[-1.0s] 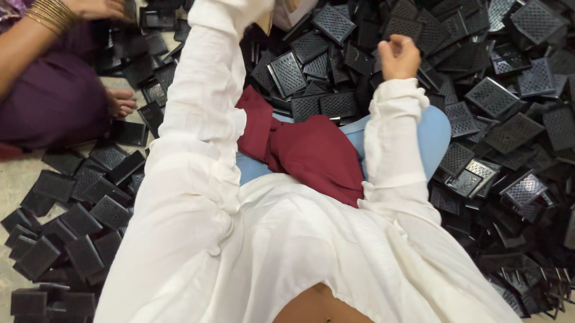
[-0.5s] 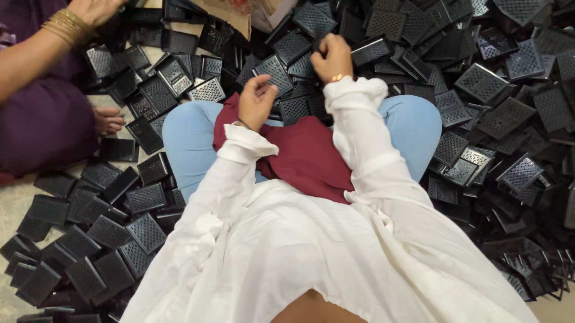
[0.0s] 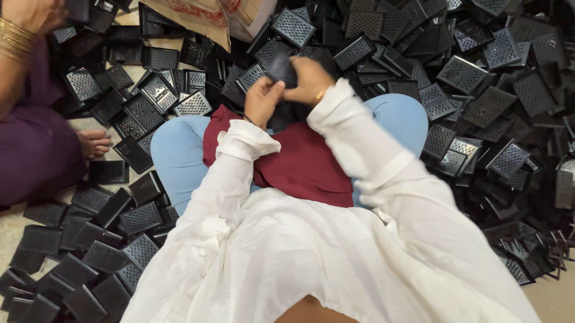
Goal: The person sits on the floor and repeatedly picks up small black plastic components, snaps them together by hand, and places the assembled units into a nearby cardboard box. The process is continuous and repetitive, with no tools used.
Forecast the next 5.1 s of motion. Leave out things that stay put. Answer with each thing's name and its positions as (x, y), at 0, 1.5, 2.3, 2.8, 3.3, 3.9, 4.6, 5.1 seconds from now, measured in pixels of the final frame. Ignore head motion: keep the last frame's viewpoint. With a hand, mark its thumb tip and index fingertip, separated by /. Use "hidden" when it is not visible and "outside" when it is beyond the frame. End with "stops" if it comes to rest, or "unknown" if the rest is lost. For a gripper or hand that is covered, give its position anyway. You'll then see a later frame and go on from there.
black plastic case: (281, 69) (265, 91) (266, 82) (265, 51) hidden hidden hidden hidden
bunch of black plastic pieces: hidden hidden hidden hidden hidden hidden (320, 41) (318, 64)
left hand: (281, 81)/(279, 78) (236, 84)/(255, 67) (259, 86)/(268, 82) (261, 72)/(258, 71) (212, 2)/outside (255, 117)/(253, 110) (312, 53)/(310, 26) (320, 74)/(314, 46)
right hand: (286, 93)/(291, 60) (267, 110)/(271, 85) (288, 92)/(281, 91) (296, 63)/(294, 52) (317, 71)/(331, 40) outside (323, 24)/(324, 10) (314, 43)/(313, 43)

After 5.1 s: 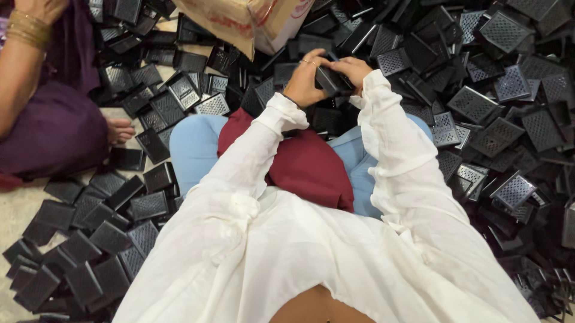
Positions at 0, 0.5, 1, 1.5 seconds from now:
bunch of black plastic pieces: (331, 79) (300, 96) hidden hidden
left hand: (331, 88)/(328, 62) (278, 69)/(281, 67) (242, 77)/(254, 67) (256, 91)/(273, 83)
right hand: (329, 59)/(328, 60) (318, 87)/(330, 69) (277, 117)/(282, 96) (276, 125)/(281, 99)

